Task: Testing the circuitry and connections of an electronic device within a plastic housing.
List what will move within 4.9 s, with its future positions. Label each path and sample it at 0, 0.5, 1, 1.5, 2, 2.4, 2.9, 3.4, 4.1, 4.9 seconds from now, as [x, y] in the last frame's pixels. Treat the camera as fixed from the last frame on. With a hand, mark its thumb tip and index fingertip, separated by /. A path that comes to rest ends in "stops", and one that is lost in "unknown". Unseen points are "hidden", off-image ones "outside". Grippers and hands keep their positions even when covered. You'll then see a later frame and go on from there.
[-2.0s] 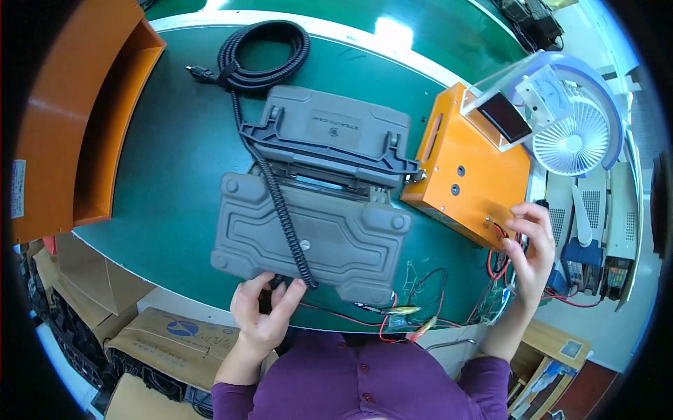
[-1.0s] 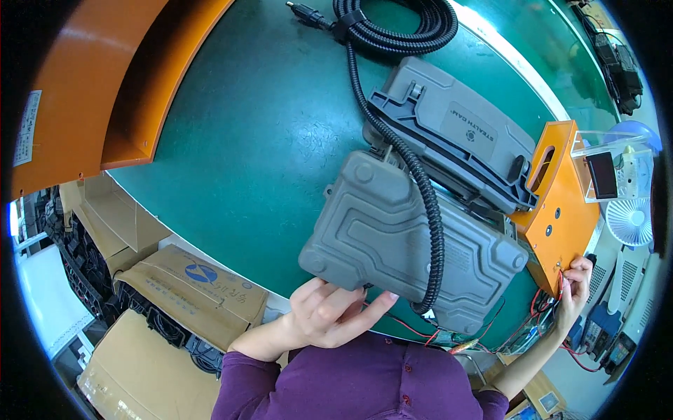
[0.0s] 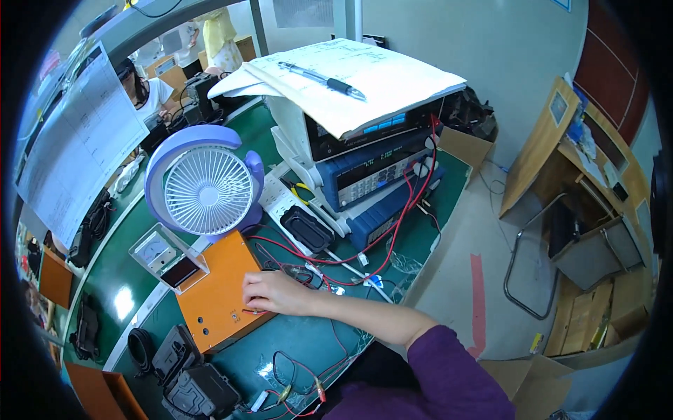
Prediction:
coiled black corrugated cable: [141, 350] [141, 350] [141, 350] [141, 350] [141, 350] [141, 350] [141, 350] [141, 350] [148, 337] [157, 288]
black barrel plug with red wire: hidden hidden hidden outside outside [232, 414] [229, 417] [223, 414] [219, 417] [215, 419]
left hand: outside/[211, 417] outside/[208, 418] outside outside/[231, 414] outside/[231, 414] outside/[230, 411] outside/[228, 412] [236, 417]/[221, 409] [232, 414]/[216, 408] outside/[213, 419]
right hand: [250, 308]/[252, 302] [247, 307]/[249, 302] [253, 309]/[254, 304] [288, 296]/[277, 275] [298, 282]/[289, 259] [296, 285]/[285, 264] [281, 302]/[273, 284] [281, 306]/[266, 290] [158, 366]/[138, 354] [171, 328]/[151, 323]

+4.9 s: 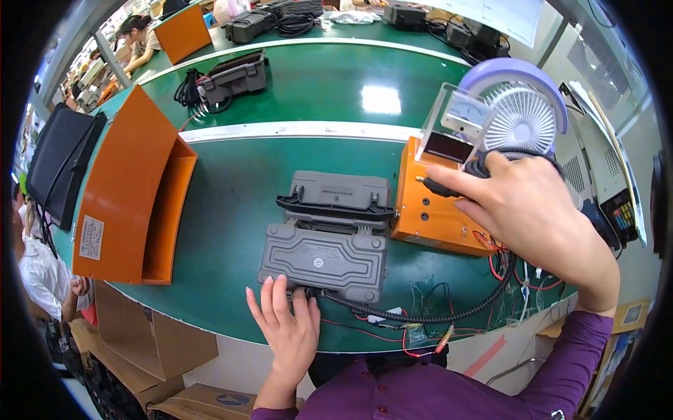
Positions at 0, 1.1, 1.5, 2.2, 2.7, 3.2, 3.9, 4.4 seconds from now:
coiled black corrugated cable: [515, 163] [481, 189] [481, 177] [481, 177] [481, 177] [481, 177] [481, 177] [490, 179]
black barrel plug with red wire: [299, 294] [300, 302] [299, 303] [297, 305] [300, 309] hidden hidden hidden
left hand: [306, 300]/[298, 294] [302, 306]/[296, 306] [290, 320]/[285, 295] [299, 316]/[287, 294] [299, 320]/[291, 300] [300, 321]/[303, 301] [307, 320]/[314, 301] [320, 315]/[326, 291]
right hand: [475, 201]/[448, 170] [444, 203]/[434, 191] [505, 157]/[500, 145] [487, 243]/[492, 235] [470, 240]/[478, 228] [471, 260]/[480, 241] [494, 249]/[495, 231] [467, 194]/[463, 180]

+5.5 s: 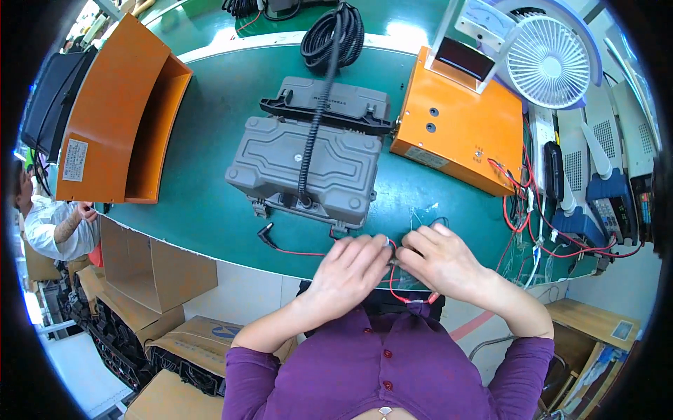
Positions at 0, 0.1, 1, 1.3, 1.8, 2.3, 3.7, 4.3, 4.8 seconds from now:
gray plastic case with hinged lid: [305, 163] [305, 163] [305, 163] [305, 163] [305, 163] [305, 163] [233, 196] [232, 211] [246, 210]
coiled black corrugated cable: [332, 40] [332, 40] [332, 40] [332, 40] [332, 40] [332, 40] [410, 78] [408, 121] [453, 134]
red and yellow alligator clip test leads: [419, 281] [415, 278] [392, 258] [446, 252] [449, 283] [472, 250] [439, 219] [439, 219] hidden
left hand: [375, 270]/[386, 253] [373, 266]/[383, 249] [368, 260]/[372, 246] [401, 281]/[408, 259] [422, 288]/[423, 280] [397, 281]/[402, 268] [258, 293]/[138, 250] [258, 297]/[159, 242] [186, 288]/[147, 222]
right hand: [410, 266]/[411, 257] [409, 262]/[412, 256] [391, 261]/[400, 258] [437, 252]/[450, 247] [453, 287]/[458, 277] [471, 258]/[484, 250] [348, 310]/[376, 151] [313, 254]/[356, 177] [335, 266]/[384, 209]

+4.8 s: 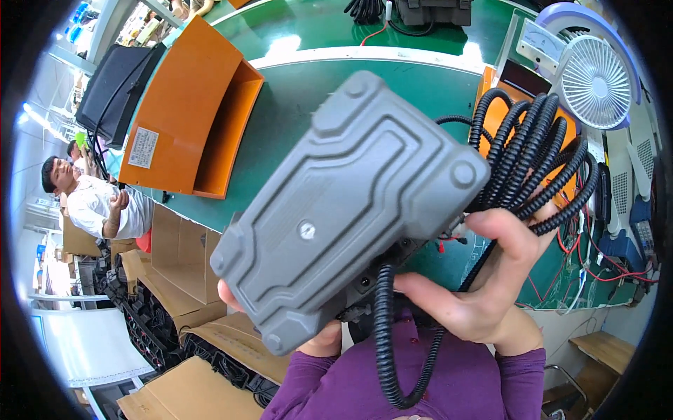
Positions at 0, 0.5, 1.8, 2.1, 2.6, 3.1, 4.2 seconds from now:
gray plastic case with hinged lid: [342, 210] [379, 229] [240, 218] [223, 216] [243, 252] [129, 246] hidden
coiled black corrugated cable: [526, 155] [514, 171] [395, 127] [169, 220] [219, 219] [133, 236] hidden
red and yellow alligator clip test leads: hidden hidden hidden hidden hidden [440, 365] [479, 228]
left hand: [264, 279]/[226, 212] [253, 265]/[254, 213] [235, 252]/[232, 225] [234, 261]/[236, 220] [219, 278]/[232, 258] [127, 246]/[123, 240] [117, 274]/[104, 277]
right hand: [412, 271]/[470, 218] [429, 272]/[499, 178] [357, 195]/[332, 200] [250, 304]/[246, 300] [258, 301]/[233, 282] outside [489, 239]/[489, 220]

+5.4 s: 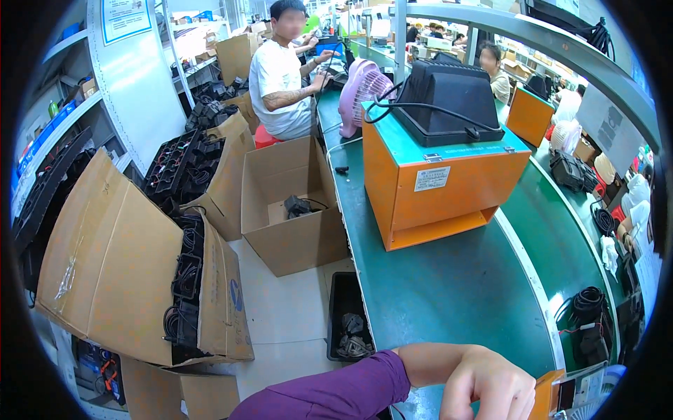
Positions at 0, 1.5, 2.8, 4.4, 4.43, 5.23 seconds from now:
gray plastic case with hinged lid: [594, 341] [594, 341] [600, 351] [494, 331] [476, 336] [467, 317]
coiled black corrugated cable: [587, 307] [587, 307] [587, 307] [534, 337] [525, 340] [542, 300]
left hand: outside outside [585, 355]/[597, 357] [484, 349]/[495, 339] [459, 351]/[473, 342] [434, 353]/[443, 347]
right hand: [476, 398]/[499, 392] outside outside outside outside outside

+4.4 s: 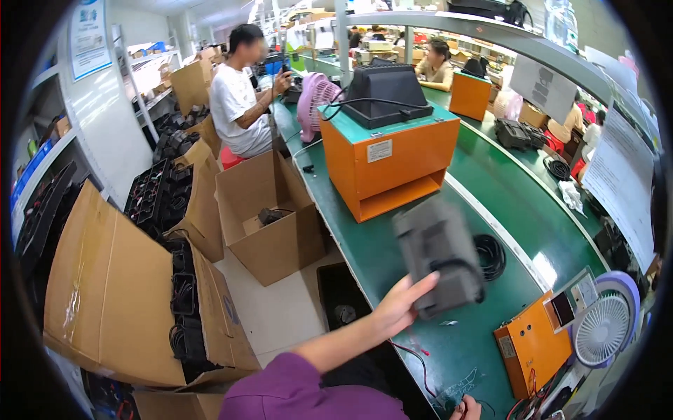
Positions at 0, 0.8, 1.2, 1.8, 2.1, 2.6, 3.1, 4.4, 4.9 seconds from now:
coiled black corrugated cable: [487, 257] [496, 233] [496, 233] [496, 233] [496, 233] [496, 233] [496, 233] hidden hidden
red and yellow alligator clip test leads: [461, 406] [455, 400] [462, 388] [460, 357] [449, 365] [449, 373] [456, 358] [446, 331] [445, 332]
left hand: [429, 269]/[441, 266] [416, 294]/[424, 291] [426, 363]/[437, 351] [441, 354]/[455, 342] [429, 358]/[440, 348] [420, 318]/[433, 311] [425, 314]/[434, 307] [422, 324]/[436, 317] [426, 324]/[439, 313]
right hand: [462, 401]/[466, 392] [440, 396]/[443, 387] [455, 383]/[451, 381] [453, 358]/[444, 350] [437, 363]/[442, 351] [443, 372]/[455, 366] [449, 359]/[457, 351] [442, 331]/[450, 330] [442, 336]/[451, 332]

